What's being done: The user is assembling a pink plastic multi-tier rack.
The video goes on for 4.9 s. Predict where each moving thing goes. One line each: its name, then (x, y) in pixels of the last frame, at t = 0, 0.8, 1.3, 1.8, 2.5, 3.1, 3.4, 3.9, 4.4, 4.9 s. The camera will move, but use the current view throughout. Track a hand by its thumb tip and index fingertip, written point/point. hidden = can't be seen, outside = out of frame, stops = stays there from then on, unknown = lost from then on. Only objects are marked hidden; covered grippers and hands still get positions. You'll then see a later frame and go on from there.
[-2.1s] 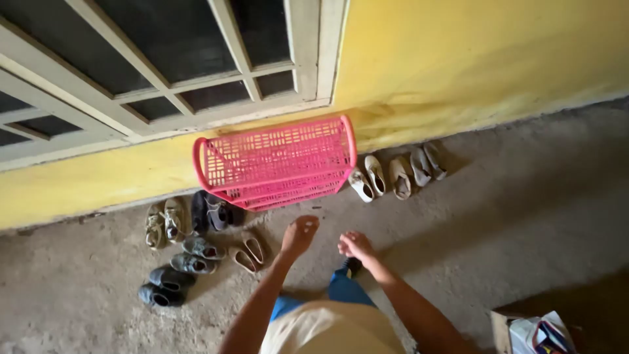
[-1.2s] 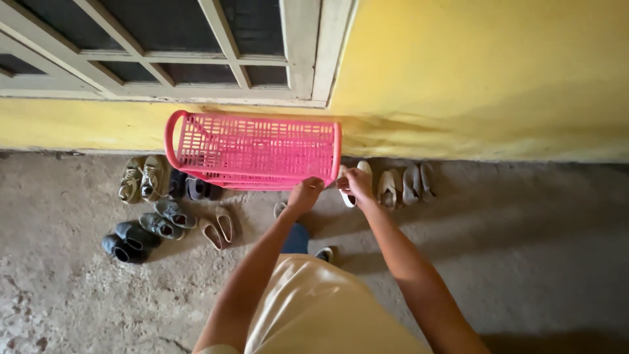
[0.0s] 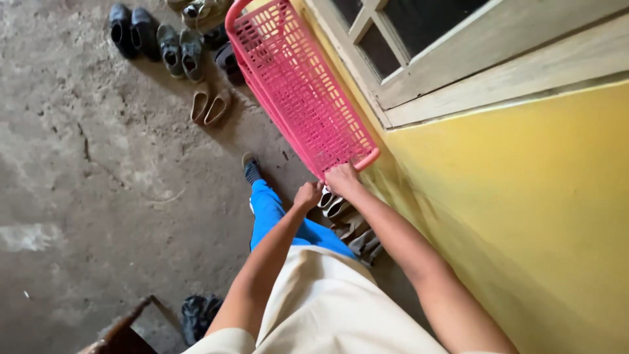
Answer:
pink curved handle: (362, 164) (352, 160) (354, 161) (358, 159) (362, 155) (361, 141) (351, 140) (305, 175) (257, 186) (216, 181)
left hand: (323, 180)/(319, 186) (324, 166)/(329, 168) (327, 164)/(332, 166) (330, 161)/(335, 167) (323, 161)/(329, 167) (317, 164)/(324, 169) (304, 170)/(312, 173) (296, 199)/(305, 198) (255, 230)/(264, 227) (233, 219)/(239, 214)
right hand: (328, 182)/(333, 179) (326, 173)/(328, 172) (329, 170)/(328, 168) (333, 175)/(334, 173) (335, 174)/(337, 175) (324, 172)/(329, 165) (320, 179)/(325, 169) (313, 220)/(311, 212) (273, 215)/(275, 210) (232, 196)/(232, 188)

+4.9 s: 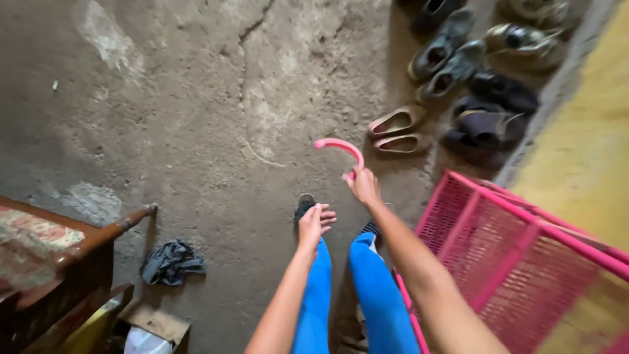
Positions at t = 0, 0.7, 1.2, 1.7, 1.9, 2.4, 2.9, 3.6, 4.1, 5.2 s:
pink curved handle: (351, 148) (326, 97) stops
pink curved handle: outside outside outside outside outside outside outside outside outside (612, 318)
pink slotted shelf panel: (595, 315) (595, 315) (595, 315) (595, 315) (595, 315) (595, 315) (595, 315) outside (505, 341) (479, 324)
pink plastic multi-tier rack: (506, 275) (506, 275) (506, 275) (506, 275) (506, 275) (487, 333) (489, 323) (510, 332) (501, 309) (489, 299)
left hand: (318, 207)/(328, 207) (315, 207)/(325, 210) (388, 212)/(397, 218) outside (591, 291)/(584, 300) (581, 267)/(561, 283) (566, 268)/(554, 279) (585, 263)/(544, 266) (577, 258)/(536, 265) outside/(613, 294)
right hand: (344, 180)/(351, 172) (327, 168)/(333, 152) (414, 219)/(414, 211) outside outside (610, 310)/(615, 310) (592, 297)/(594, 297) outside outside outside

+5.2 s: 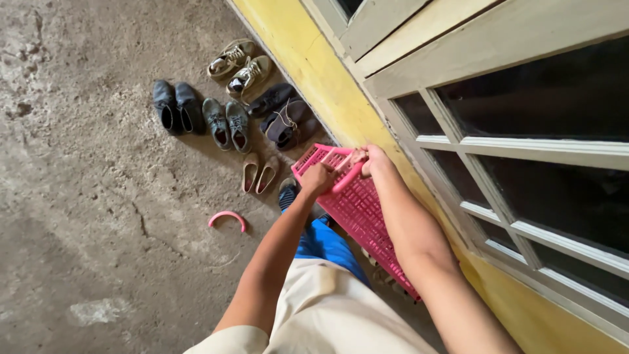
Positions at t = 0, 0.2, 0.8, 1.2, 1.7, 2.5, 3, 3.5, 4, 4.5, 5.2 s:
pink curved handle: (349, 178) (350, 181) (360, 197) (362, 184) (353, 197) (281, 300) (248, 241) (242, 224) (240, 242) stops
pink slotted shelf panel: (371, 221) (372, 223) (375, 227) (382, 222) (393, 226) (410, 214) stops
pink plastic multi-tier rack: (352, 211) (353, 213) (356, 216) (362, 217) (378, 223) (397, 204) stops
left hand: (339, 172)/(335, 173) (340, 173)/(335, 174) (344, 170)/(339, 173) (335, 171)/(333, 175) (301, 201)/(316, 200) (255, 319)/(260, 314) (236, 287)/(243, 282) (245, 273)/(252, 268) (247, 264)/(256, 261) (332, 289)/(338, 288) (412, 339)/(403, 334)
right hand: (360, 146)/(357, 149) (358, 148)/(363, 152) (360, 147)/(360, 156) (368, 138)/(368, 151) (357, 159)/(348, 159) (305, 283)/(298, 284) (271, 256)/(275, 259) (255, 240)/(258, 243) (277, 244)/(278, 246) (377, 305)/(369, 301) (410, 319)/(400, 320)

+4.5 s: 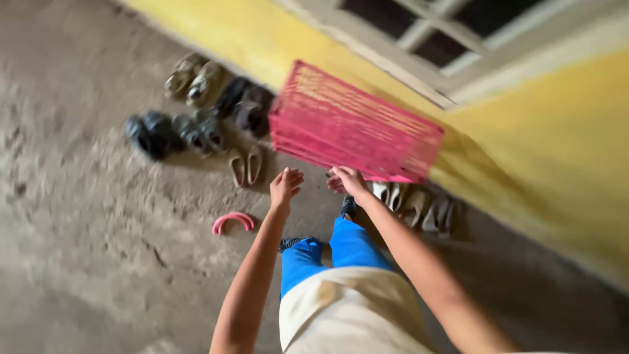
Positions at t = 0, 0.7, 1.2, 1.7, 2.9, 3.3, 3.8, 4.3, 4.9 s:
pink slotted shelf panel: (359, 123) (359, 123) (376, 120) (376, 117) (353, 131) (358, 134) (358, 134) (335, 133) (325, 126)
pink plastic multi-tier rack: (342, 143) (342, 143) (298, 134) (316, 124) (327, 137) (343, 147) (343, 147) (330, 155) (329, 156)
left hand: (288, 168)/(297, 170) (382, 183)/(375, 187) (395, 197)/(406, 179) (390, 198)/(391, 188) (393, 203)/(399, 196) (375, 174)/(375, 157) (305, 132)/(299, 130) (260, 128)/(269, 132) (263, 121)/(276, 119)
right hand: (336, 166)/(331, 170) (389, 185)/(381, 191) (376, 181)/(371, 186) (379, 181)/(364, 186) (382, 197)/(387, 196) (417, 186)/(416, 188) (368, 109)/(370, 112) (286, 116)/(288, 104) (270, 124)/(264, 110)

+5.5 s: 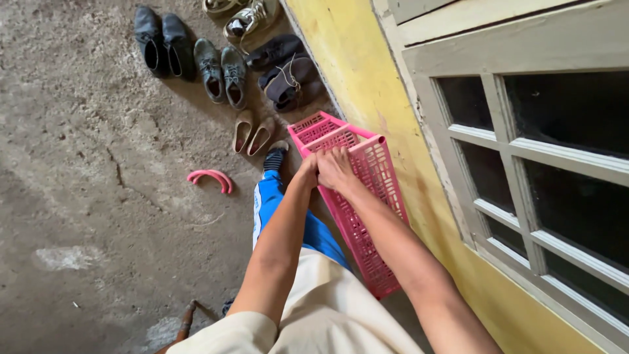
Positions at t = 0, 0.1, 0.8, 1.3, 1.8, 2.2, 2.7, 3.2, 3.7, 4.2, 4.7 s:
pink slotted shelf panel: (371, 211) (372, 211) (382, 209) (368, 212) (357, 207) (359, 202) (375, 208) (371, 221) (372, 218) (374, 221) (365, 204)
pink plastic multi-tier rack: (349, 202) (349, 201) (351, 199) (333, 188) (319, 187) (323, 176) (342, 190) (344, 188) (341, 181) (351, 205) (358, 184)
left hand: (329, 150)/(335, 152) (327, 148)/(333, 151) (329, 137)/(322, 139) (364, 137)/(362, 144) (352, 148)/(352, 153) (334, 121)/(332, 138) (307, 164)/(324, 165) (311, 159)/(315, 164) (298, 168)/(322, 157) (296, 180)/(331, 175) (296, 177)/(315, 179)
right hand: (323, 170)/(323, 158) (324, 171)/(324, 157) (367, 133)/(391, 118) (361, 142)/(357, 153) (344, 142)/(345, 156) (350, 136)/(358, 145) (301, 186)/(312, 174) (308, 195)/(316, 188) (303, 184)/(317, 175) (371, 179)/(382, 161) (429, 235)/(429, 241)

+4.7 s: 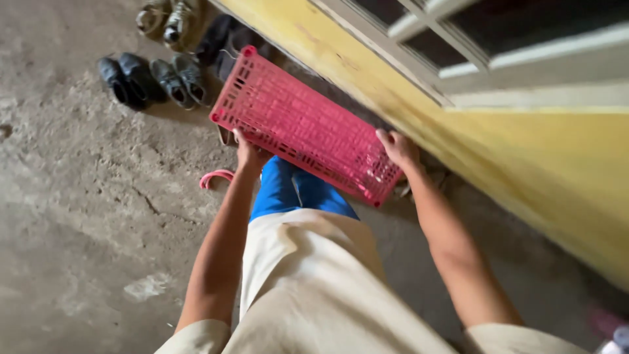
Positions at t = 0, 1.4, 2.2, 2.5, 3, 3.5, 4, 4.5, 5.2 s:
pink slotted shelf panel: (307, 128) (226, 172) (187, 263) (177, 269) (161, 262) (189, 240) (187, 241) (180, 246) (180, 246)
left hand: (234, 130)/(261, 130) (220, 197)/(237, 182) (246, 272)/(252, 258) (233, 278)/(238, 265) (213, 269)/(217, 258) (222, 250)/(226, 241) (226, 242)/(230, 233) (222, 233)/(228, 227) (288, 190)/(297, 190)
right hand: (378, 131)/(388, 141) (291, 131)/(310, 131) (229, 224)/(236, 211) (214, 229)/(222, 219) (196, 233)/(204, 225) (222, 217)/(227, 211) (216, 216)/(217, 210) (222, 209)/(225, 210) (314, 185)/(316, 182)

